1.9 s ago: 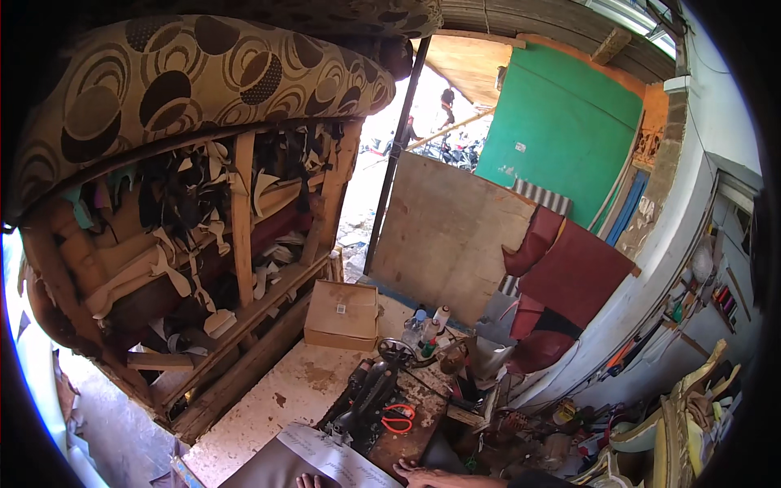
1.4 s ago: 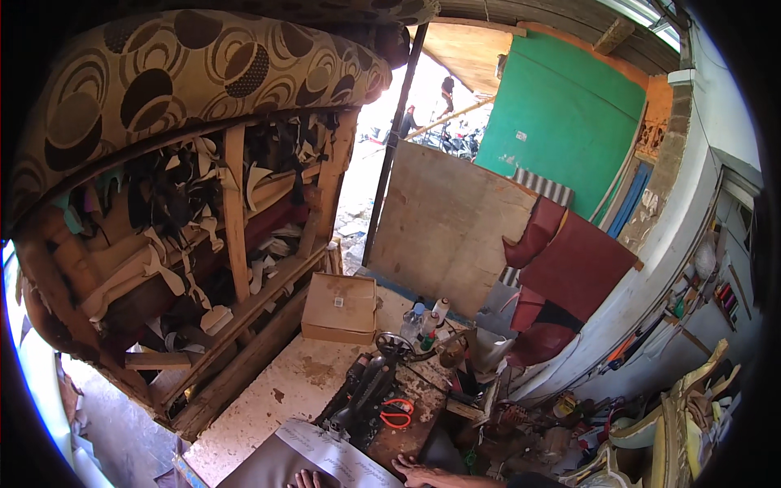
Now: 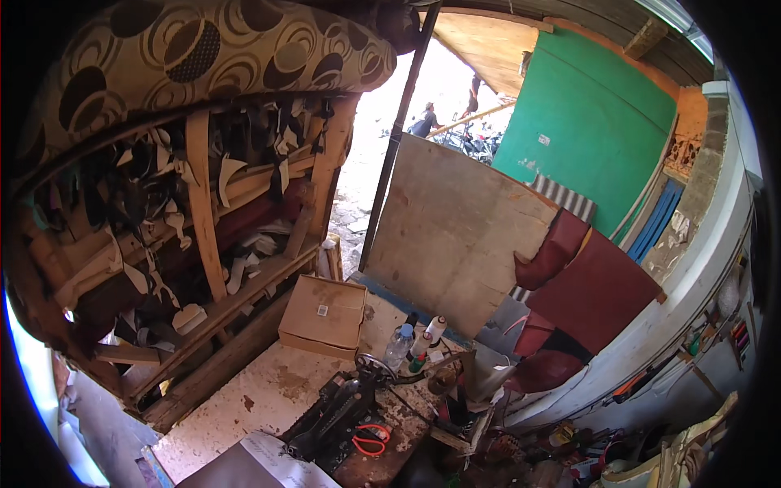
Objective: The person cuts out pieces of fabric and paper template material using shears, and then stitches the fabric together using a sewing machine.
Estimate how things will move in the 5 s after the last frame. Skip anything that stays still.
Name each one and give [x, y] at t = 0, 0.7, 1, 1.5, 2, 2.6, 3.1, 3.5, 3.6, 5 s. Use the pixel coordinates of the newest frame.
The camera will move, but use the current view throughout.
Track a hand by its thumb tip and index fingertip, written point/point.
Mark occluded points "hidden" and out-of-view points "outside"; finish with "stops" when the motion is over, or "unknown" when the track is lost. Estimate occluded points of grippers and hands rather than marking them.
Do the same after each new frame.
grey-brown faux leather sheet: [232, 471] outside outside outside outside outside outside outside outside outside
white strip printed 'Excellent': [286, 462] [286, 462] [286, 462] outside [302, 481] [298, 477] [292, 476] [286, 470] [284, 471] [295, 474]
left hand: outside outside outside outside outside/[311, 485] outside/[318, 480] outside/[315, 471] [316, 481]/[310, 465] [315, 480]/[309, 464] outside/[322, 479]
right hand: outside [363, 471]/[376, 475] [353, 478]/[364, 479] [350, 476]/[353, 473] outside outside outside outside stops

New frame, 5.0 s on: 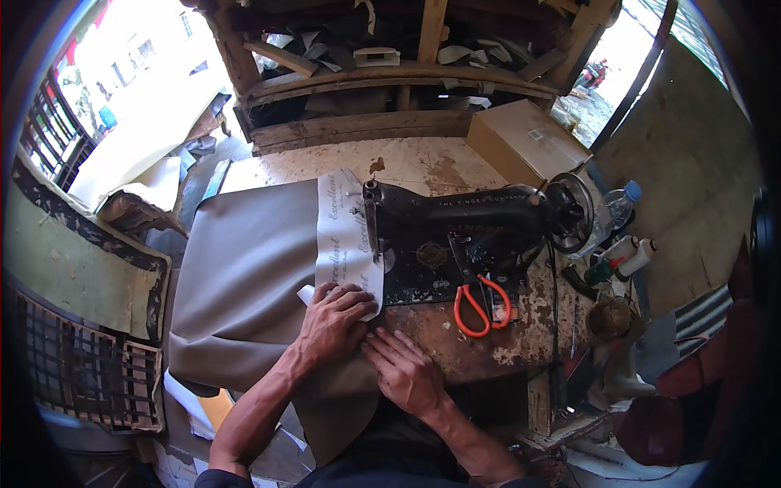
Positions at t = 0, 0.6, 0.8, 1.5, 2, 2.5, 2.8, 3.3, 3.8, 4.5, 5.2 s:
white strip printed 'Excellent': [347, 244] [346, 237] [344, 236] [348, 248] [347, 247] [347, 247] [347, 243] [344, 236] [342, 228] [341, 229] [341, 235]
left hand: [363, 323]/[374, 304] [363, 309]/[375, 290] [360, 307]/[374, 287] [366, 337]/[376, 316] [370, 328]/[365, 325] [371, 332]/[367, 327] [370, 329]/[369, 321] [367, 316]/[375, 300] [368, 295]/[371, 286] [370, 303]/[375, 293] [368, 312]/[376, 294]
right hand: [383, 362]/[367, 342] [373, 344]/[378, 324] [369, 339]/[380, 330] [368, 357]/[373, 352] [366, 358]/[369, 349] [367, 361]/[369, 354] [368, 357]/[371, 347] [369, 344]/[373, 327] [379, 315]/[390, 292] [365, 330]/[367, 316] [367, 350]/[365, 337]

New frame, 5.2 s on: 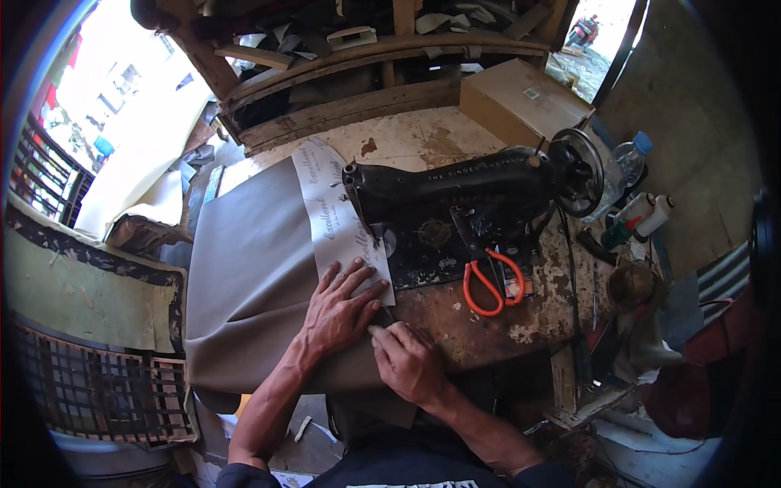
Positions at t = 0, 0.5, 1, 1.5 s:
grey-brown faux leather sheet: [266, 283] [268, 273] [272, 268] [267, 264]
white strip printed 'Excellent': [340, 223] [332, 217] [329, 207] [326, 200]
left hand: [376, 300]/[383, 280] [372, 286]/[380, 264] [371, 276]/[379, 252] [372, 278]/[379, 252]
right hand: [378, 340]/[374, 326] [393, 330]/[388, 319] [390, 332]/[387, 319] [388, 320]/[385, 311]

